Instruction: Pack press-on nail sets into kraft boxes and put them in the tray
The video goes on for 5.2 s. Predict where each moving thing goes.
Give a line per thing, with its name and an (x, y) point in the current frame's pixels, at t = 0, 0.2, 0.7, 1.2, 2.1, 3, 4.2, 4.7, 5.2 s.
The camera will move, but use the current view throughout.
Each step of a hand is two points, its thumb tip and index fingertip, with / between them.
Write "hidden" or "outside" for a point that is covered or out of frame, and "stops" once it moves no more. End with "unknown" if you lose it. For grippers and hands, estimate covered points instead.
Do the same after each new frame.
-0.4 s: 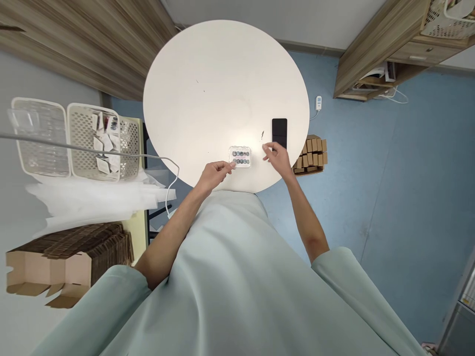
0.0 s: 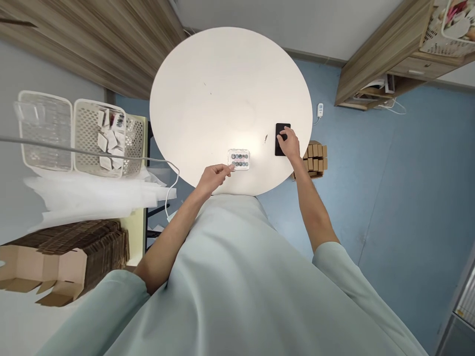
clear plastic case of press-on nails: (239, 159) (239, 159) (239, 159) (220, 166) (225, 165) hidden (190, 173) stops
white foam wrapping sheet: hidden hidden hidden hidden hidden hidden (65, 197) (61, 198) (14, 190)
left hand: (236, 164)/(228, 177) (229, 166)/(222, 179) (208, 171)/(204, 183) (178, 178)/(178, 187) (154, 185)/(161, 188) (117, 194)/(111, 186) (95, 201)/(91, 197) (53, 210)/(56, 213) (9, 212)/(3, 199)
right hand: (275, 134)/(278, 134) (274, 138)/(276, 139) (252, 145)/(258, 142) (190, 182)/(187, 164) (190, 179)/(189, 166) (72, 203)/(73, 196) (74, 204)/(73, 200) (97, 203)/(92, 200) outside/(31, 178)

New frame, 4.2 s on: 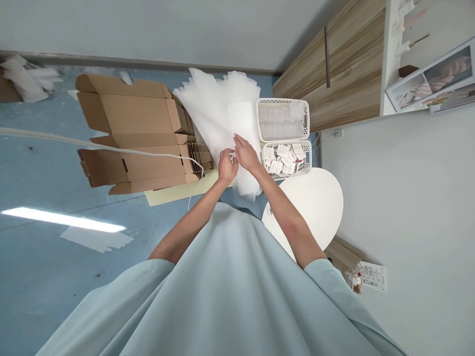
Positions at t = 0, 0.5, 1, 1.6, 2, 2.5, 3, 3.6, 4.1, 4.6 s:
white foam wrapping sheet: (235, 133) (234, 132) (272, 150) (310, 221) (311, 243) (321, 236) (313, 225) (299, 225) (292, 223) (293, 225)
left hand: (236, 156)/(235, 147) (225, 132)/(211, 121) (267, 164)/(263, 143) (303, 219)/(300, 211) (288, 230)/(292, 216) (295, 238)/(284, 231) (287, 234)/(285, 222) (275, 234)/(276, 226) (273, 235)/(274, 228) (275, 236)/(273, 230)
right hand: (235, 147)/(230, 136) (236, 159)/(232, 148) (289, 141)/(271, 143) (319, 229)/(315, 222) (326, 256)/(323, 245) (331, 236)/(329, 228) (323, 221)/(320, 218) (299, 233)/(300, 230) (272, 237)/(270, 234) (273, 237)/(273, 236)

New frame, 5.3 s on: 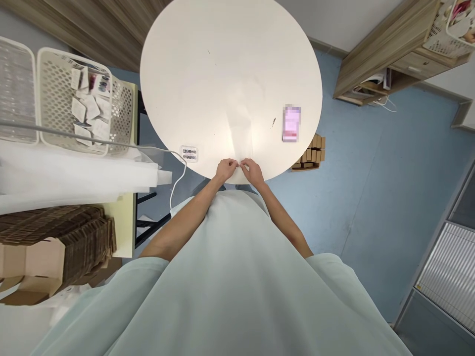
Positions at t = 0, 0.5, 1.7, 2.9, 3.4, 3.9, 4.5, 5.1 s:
white foam wrapping sheet: (240, 131) (240, 133) (238, 133) (241, 122) (239, 142) (228, 122) (234, 120) (238, 119)
right hand: (240, 163)/(239, 167) (237, 166)/(238, 166) (246, 161)/(245, 164) (238, 165)/(239, 168) (249, 143)/(234, 151) (242, 124)/(247, 131) unknown

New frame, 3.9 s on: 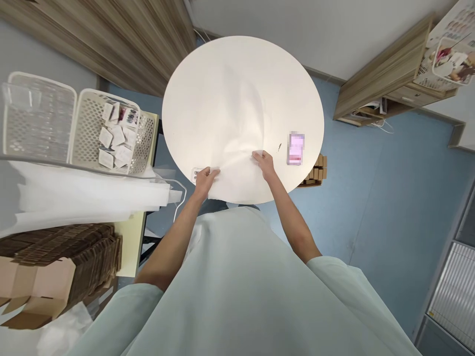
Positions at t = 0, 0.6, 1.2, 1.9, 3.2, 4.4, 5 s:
clear plastic case of press-on nails: (198, 174) (199, 169) (203, 175) (236, 172) (234, 175) (236, 181) (238, 183)
white foam wrapping sheet: (239, 148) (243, 145) (247, 143) (254, 147) (239, 134) (240, 141) (235, 142)
left hand: (220, 171)/(215, 175) (208, 177)/(208, 164) (204, 184)/(207, 170) (235, 179)/(240, 166) (227, 173)/(228, 173) (235, 191)/(242, 175) (235, 189)/(241, 179)

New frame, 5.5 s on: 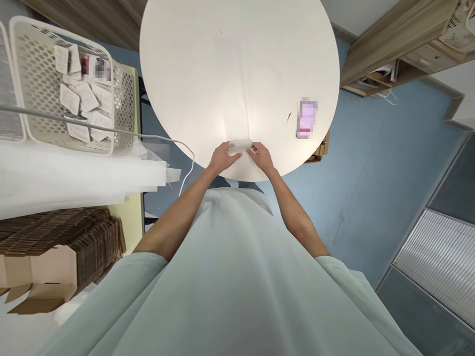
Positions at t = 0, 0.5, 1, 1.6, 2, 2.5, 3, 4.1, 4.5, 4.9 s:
white foam wrapping sheet: (235, 107) (235, 104) (236, 109) (238, 127) (237, 118) (237, 117) (238, 133) (238, 127) (237, 137) (238, 148)
left hand: (239, 153)/(235, 145) (233, 144)/(226, 131) (241, 152)/(242, 133) (237, 166)/(236, 152) (234, 149)/(229, 144) (238, 145)/(238, 132) (237, 164)/(236, 148) (234, 143)/(228, 134) (236, 157)/(238, 148) (237, 167)/(235, 157)
right hand: (248, 149)/(246, 147) (247, 143)/(248, 142) (243, 148)/(238, 136) (245, 166)/(246, 155) (248, 147)/(247, 150) (245, 145)/(237, 134) (244, 165)/(241, 151) (247, 144)/(248, 135) (244, 161)/(240, 148) (243, 166)/(244, 156)

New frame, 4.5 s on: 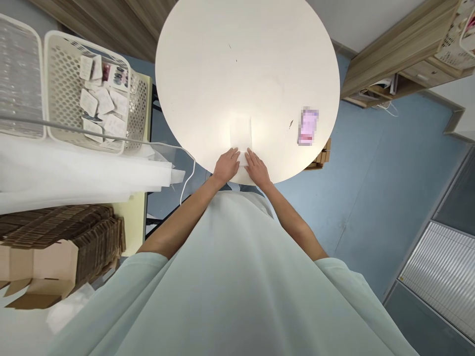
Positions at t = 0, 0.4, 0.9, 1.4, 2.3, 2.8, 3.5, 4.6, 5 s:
white foam wrapping sheet: (240, 142) (241, 152) (239, 145) (241, 151) (248, 149) (227, 153) (201, 153) stops
flat kraft box blank: (37, 273) (37, 273) (37, 273) (37, 273) (37, 273) (37, 273) (37, 273) (37, 273) (10, 273)
left hand: (238, 162)/(241, 152) (239, 170)/(238, 161) (236, 155)/(231, 157) (234, 162)/(241, 156) (249, 159)/(244, 149) (223, 163)/(224, 152) (190, 175)/(191, 166) (77, 257)/(69, 246) (77, 259)/(89, 246)
right hand: (246, 166)/(243, 153) (245, 170)/(246, 161) (247, 150)/(249, 145) (241, 165)/(242, 154) (256, 149)/(256, 149) (233, 158)/(236, 154) (216, 165)/(217, 164) (101, 246)/(111, 236) (60, 272)/(71, 262)

